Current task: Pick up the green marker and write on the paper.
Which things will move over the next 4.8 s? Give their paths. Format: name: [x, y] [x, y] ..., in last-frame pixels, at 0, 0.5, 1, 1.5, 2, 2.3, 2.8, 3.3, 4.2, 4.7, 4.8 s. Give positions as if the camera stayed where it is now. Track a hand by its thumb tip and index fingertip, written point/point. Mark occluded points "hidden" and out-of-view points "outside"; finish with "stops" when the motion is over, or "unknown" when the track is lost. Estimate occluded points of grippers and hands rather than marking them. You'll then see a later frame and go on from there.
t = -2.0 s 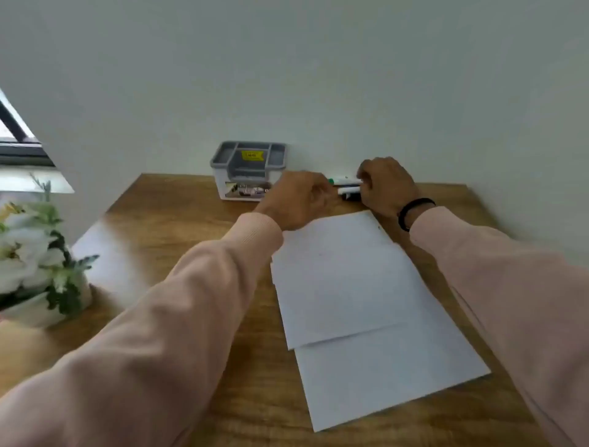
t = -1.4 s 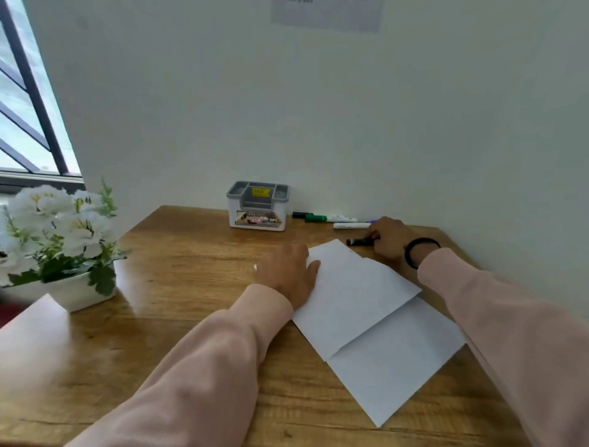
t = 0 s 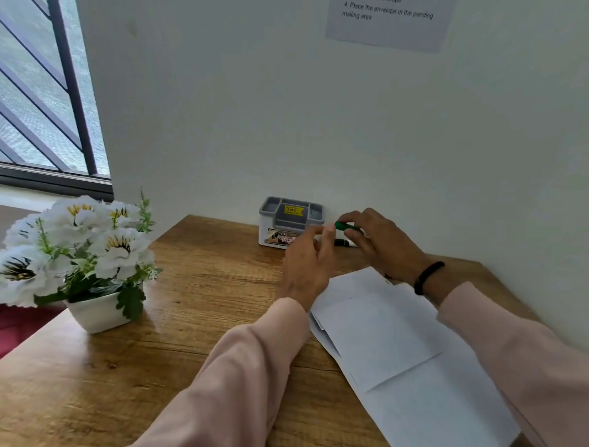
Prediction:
green marker: [348, 227] [378, 275] [383, 301] [435, 327] [450, 321] [437, 331] [405, 336] [400, 341] [401, 340] stops
folded white paper: [377, 334] [377, 334] [377, 334] [395, 344] [422, 360] [407, 366] [391, 363] stops
large white paper sheet: [419, 382] [419, 382] [419, 382] [460, 403] [478, 409] [451, 418] stops
left hand: [332, 224]/[332, 231] [364, 238]/[372, 250] [330, 221]/[337, 226] [345, 315]/[349, 301] [373, 328]/[377, 314] [366, 344]/[377, 318] [358, 349]/[376, 318] [358, 349]/[376, 317] [354, 352]/[373, 316] stops
right hand: [350, 230]/[341, 223] [369, 246]/[367, 276] [372, 268]/[358, 285] [412, 338]/[407, 319] [431, 321]/[406, 334] [408, 334]/[390, 332] [368, 357]/[370, 362] [363, 364]/[367, 368] [369, 358]/[374, 367] [366, 353]/[372, 360] [366, 353]/[372, 361]

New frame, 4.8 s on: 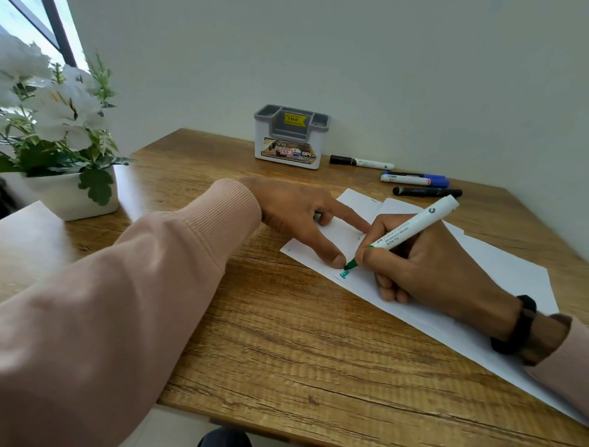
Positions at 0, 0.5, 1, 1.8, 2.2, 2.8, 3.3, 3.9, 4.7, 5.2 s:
green marker: [401, 232] [403, 233] [406, 230] [410, 228] [411, 226] [444, 210] [439, 211] [406, 223] [415, 195] [416, 200]
left hand: [346, 255]/[373, 223] [347, 256]/[374, 224] [346, 257]/[374, 223] [349, 255]/[376, 222] [348, 256]/[374, 223] [349, 258]/[378, 231] [321, 171]/[345, 160] [357, 166]/[376, 161] [359, 165]/[380, 170] [393, 202]/[400, 181]
right hand: [358, 253]/[363, 260] [361, 251]/[366, 260] [362, 248]/[367, 255] [365, 244]/[372, 251] [365, 240]/[372, 249] [393, 215]/[392, 222] [434, 186]/[397, 178] [393, 216]/[390, 200] [412, 194]/[409, 177] [426, 192]/[405, 213]

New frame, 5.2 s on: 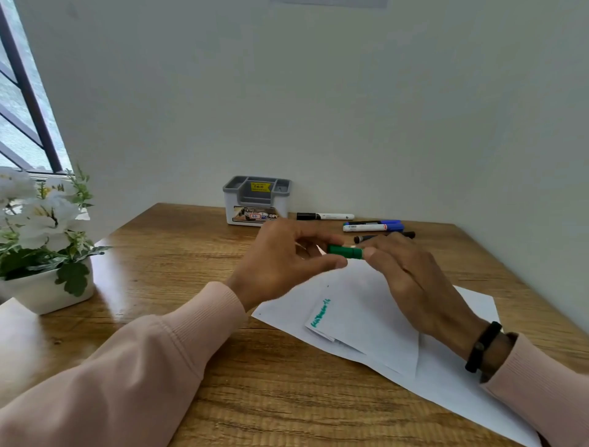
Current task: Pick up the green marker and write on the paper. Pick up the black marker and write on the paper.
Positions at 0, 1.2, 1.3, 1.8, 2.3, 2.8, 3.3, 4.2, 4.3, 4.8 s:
green marker: [364, 253] [369, 248] [366, 245] [347, 219] [288, 179] [277, 186] stops
black marker: [385, 237] [385, 237] [385, 237] [385, 237] [385, 237] [385, 237] [380, 238] [387, 201] [378, 223] [372, 244]
left hand: [343, 259]/[346, 240] [341, 256]/[333, 229] [344, 286]/[338, 252] [315, 263]/[329, 263] [322, 276]/[326, 264] [314, 271]/[325, 263] [316, 269]/[329, 263] [323, 235]/[325, 209] [334, 242]/[337, 211] [335, 252]/[342, 244]
right hand: [369, 248]/[358, 265] [357, 250]/[351, 242] [360, 248]/[357, 240] [342, 219]/[344, 213] [283, 178]/[285, 171] [324, 188]/[317, 178] [411, 227]/[397, 226] [380, 202]/[383, 209] [365, 217]/[372, 227] [341, 237]/[340, 251]

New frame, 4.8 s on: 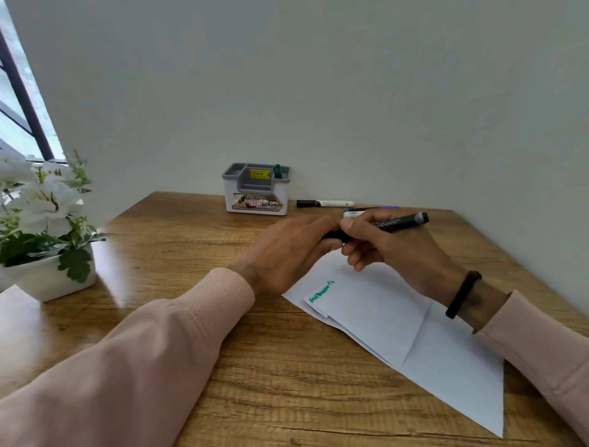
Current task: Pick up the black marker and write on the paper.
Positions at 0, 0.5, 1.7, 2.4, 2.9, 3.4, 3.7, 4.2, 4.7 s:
black marker: [377, 227] [398, 231] [364, 251] [372, 249] [366, 253] [368, 251] [369, 250] [374, 246] [404, 223]
left hand: [338, 236]/[344, 229] [323, 235]/[324, 242] [335, 291]/[343, 266] [334, 289]/[344, 265] [333, 288]/[342, 263] [333, 288]/[342, 262] [334, 288]/[343, 262] [333, 290]/[343, 263] [338, 284]/[343, 245]
right hand: [345, 222]/[344, 236] [367, 226]/[347, 242] [340, 270]/[343, 274] [348, 267]/[349, 273] [342, 268]/[345, 274] [343, 266]/[348, 274] [345, 265]/[350, 273] [348, 261]/[351, 272] [366, 226]/[371, 231]

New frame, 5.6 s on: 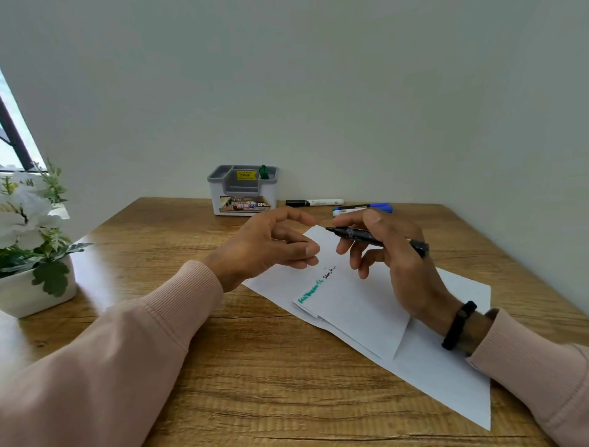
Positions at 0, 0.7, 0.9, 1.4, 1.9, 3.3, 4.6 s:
black marker: [378, 240] [366, 249] [359, 252] [352, 234] [329, 241] [368, 256] [345, 209]
left hand: [314, 248]/[317, 226] [308, 229]/[319, 235] [314, 234]/[324, 234] [312, 239]/[318, 231] [316, 215]/[319, 237] [352, 225]/[373, 254] [310, 202]/[313, 196]
right hand: [371, 212]/[335, 222] [361, 224]/[331, 232] [350, 231]/[335, 244] [350, 218]/[347, 230] [337, 246]/[322, 227] [340, 243]/[352, 274] [344, 223]/[334, 162]

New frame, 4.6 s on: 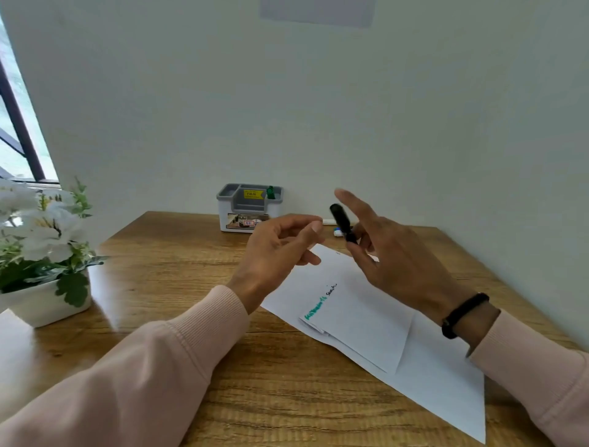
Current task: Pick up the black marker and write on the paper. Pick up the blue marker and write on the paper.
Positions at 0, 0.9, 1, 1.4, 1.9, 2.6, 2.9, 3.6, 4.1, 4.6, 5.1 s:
black marker: [348, 230] [281, 185] [278, 191] [277, 186] stops
white marker with blue cap: [341, 233] [341, 233] [341, 233] [341, 233] [357, 230] [353, 198] [337, 231] [326, 247] [341, 263] [337, 264] [349, 263]
left hand: [317, 224]/[320, 218] [319, 266]/[318, 261] [318, 266]/[318, 261] [317, 265]/[318, 260] [319, 264]/[318, 262] [314, 259]/[315, 255] [320, 245]/[317, 218] [319, 251]/[323, 233] [320, 260]/[330, 242] [317, 263]/[330, 241] [316, 262]/[325, 250]
right hand: [348, 244]/[341, 189] [286, 175]/[281, 153] [281, 175]/[278, 152] [337, 188]/[329, 182] [392, 233]/[377, 229] [367, 215]/[372, 215] [335, 235]/[341, 237] [327, 248]/[320, 234] [322, 262]/[327, 255] [327, 264]/[321, 247] [329, 264]/[344, 268]

